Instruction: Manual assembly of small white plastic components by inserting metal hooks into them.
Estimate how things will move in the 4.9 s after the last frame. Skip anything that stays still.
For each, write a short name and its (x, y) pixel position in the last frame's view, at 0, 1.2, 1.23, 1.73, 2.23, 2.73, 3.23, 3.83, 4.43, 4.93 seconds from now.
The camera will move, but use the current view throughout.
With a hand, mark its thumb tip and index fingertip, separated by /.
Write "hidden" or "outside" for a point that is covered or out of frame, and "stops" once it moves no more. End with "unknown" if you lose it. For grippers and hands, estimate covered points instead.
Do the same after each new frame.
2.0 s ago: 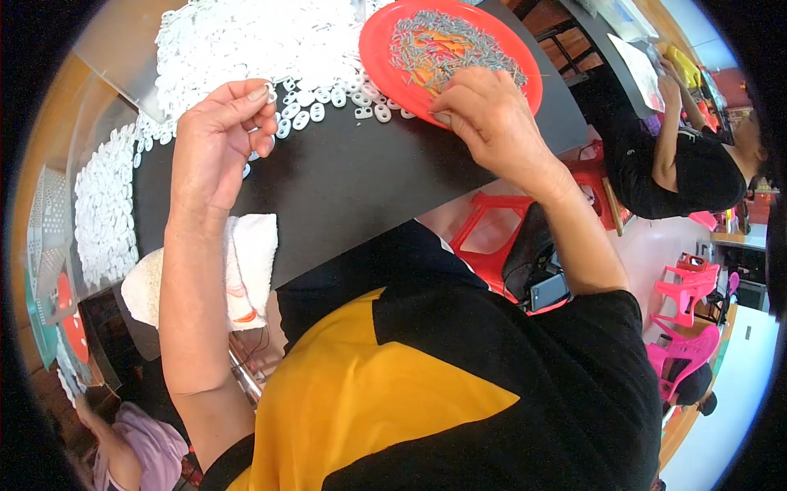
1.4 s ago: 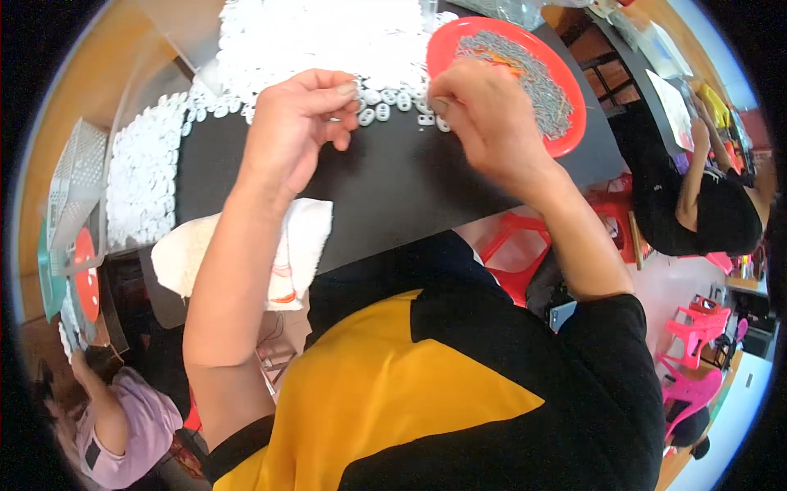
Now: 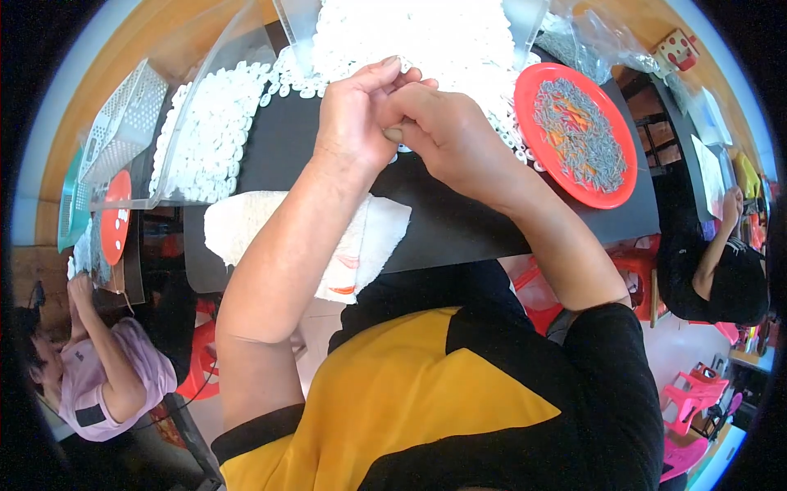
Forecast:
small metal hook: hidden hidden hidden (434, 66) (430, 69) (431, 68) (424, 80) (425, 74) stops
left hand: (389, 62)/(402, 64) (386, 63)/(397, 68) (385, 63)/(396, 67) (415, 67)/(419, 68) (416, 69)/(420, 69) (416, 72)/(421, 71) (413, 74)/(418, 75) (416, 77)/(421, 79) (410, 74)/(415, 76) (408, 74)/(417, 75)
right hand: (400, 129)/(395, 121) (395, 136)/(383, 125) (396, 132)/(384, 122) (445, 68)/(435, 60) (440, 69)/(431, 62) (440, 71)/(430, 64) (429, 77)/(423, 70) (432, 73)/(423, 63) stops

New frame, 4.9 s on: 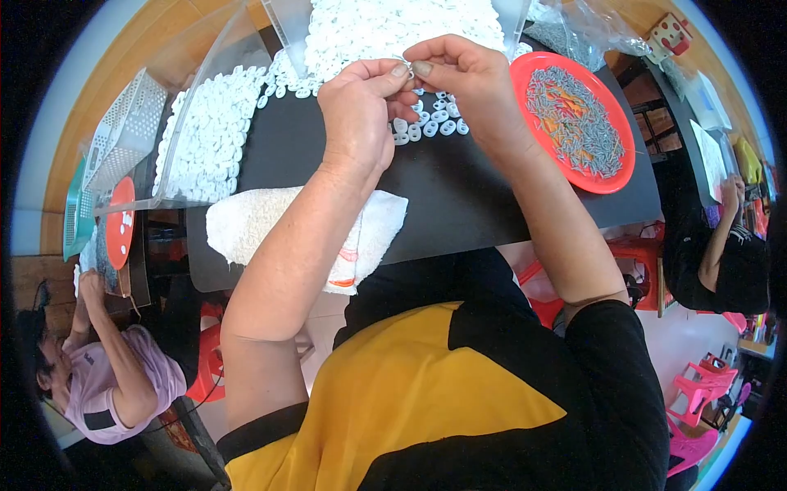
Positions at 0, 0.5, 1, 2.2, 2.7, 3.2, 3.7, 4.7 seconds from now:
left hand: (398, 68)/(407, 69) (406, 67)/(409, 67) (405, 71)/(409, 72) (403, 77)/(408, 79) (399, 75)/(405, 77) (394, 71)/(398, 72) (362, 52)/(364, 54) (362, 45)/(367, 47)
right hand: (418, 65)/(411, 57) (424, 62)/(412, 57) (423, 69)/(411, 58) (423, 72)/(410, 58) (424, 67)/(412, 54) (425, 68)/(418, 59) (422, 109)/(418, 106) (417, 122)/(421, 115)

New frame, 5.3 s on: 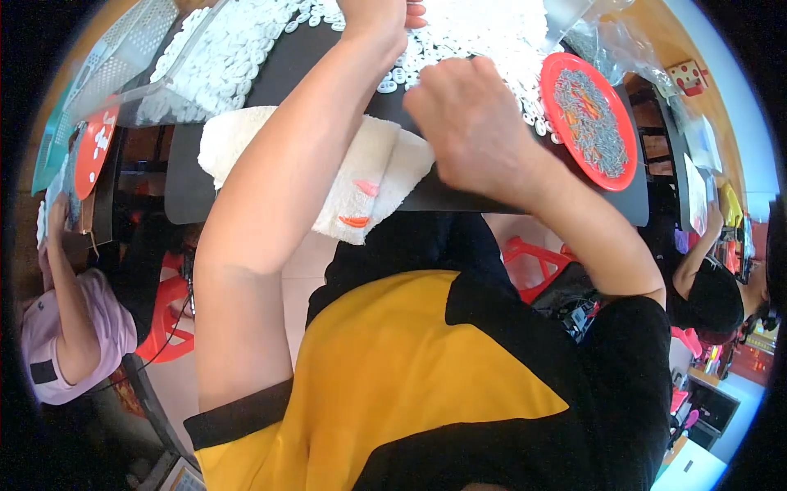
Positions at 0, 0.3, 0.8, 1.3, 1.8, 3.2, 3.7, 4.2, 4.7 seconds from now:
small white oval plastic piece: hidden hidden hidden (447, 3) (466, 16) (469, 25) (460, 24) hidden hidden
left hand: outside outside outside outside (464, 13)/(465, 14) (465, 22)/(467, 27) (456, 20)/(459, 23) (427, 2)/(424, 4) (433, 2)/(434, 3)
right hand: (439, 126)/(428, 110) (417, 138)/(405, 127) (445, 73)/(445, 66) (487, 20)/(477, 10) (493, 23)/(483, 11) (485, 23)/(481, 15) (483, 19)/(476, 8) (475, 46)/(469, 40) (476, 92)/(460, 85)

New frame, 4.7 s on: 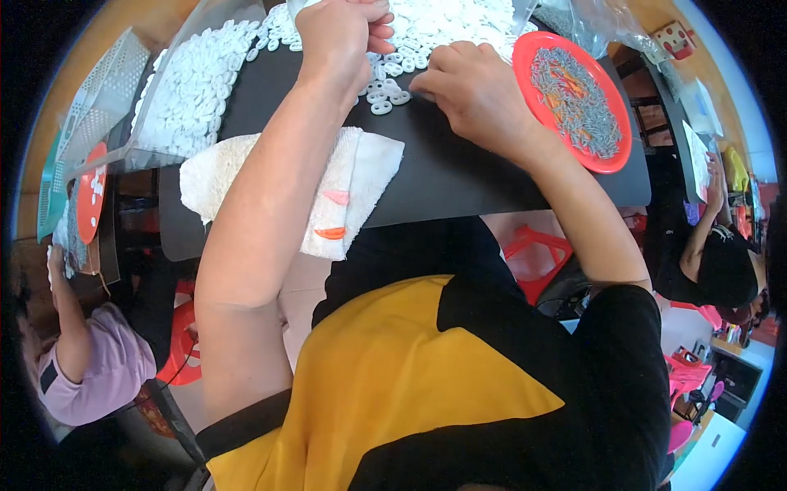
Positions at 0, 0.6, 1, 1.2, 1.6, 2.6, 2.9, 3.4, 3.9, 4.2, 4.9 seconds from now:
left hand: (381, 6)/(382, 6) (380, 7)/(381, 7) (378, 6)/(380, 7) (382, 5)/(384, 8) (379, 8)/(381, 9) (396, 10)/(397, 11) (403, 17)/(406, 18) stops
right hand: (442, 90)/(424, 86) (437, 96)/(419, 92) (445, 110)/(430, 104) (464, 140)/(452, 128) (481, 218)/(480, 190) (419, 1)/(416, 5) (421, 11)/(417, 11) (424, 15)/(418, 18) (426, 11)/(420, 20) stops

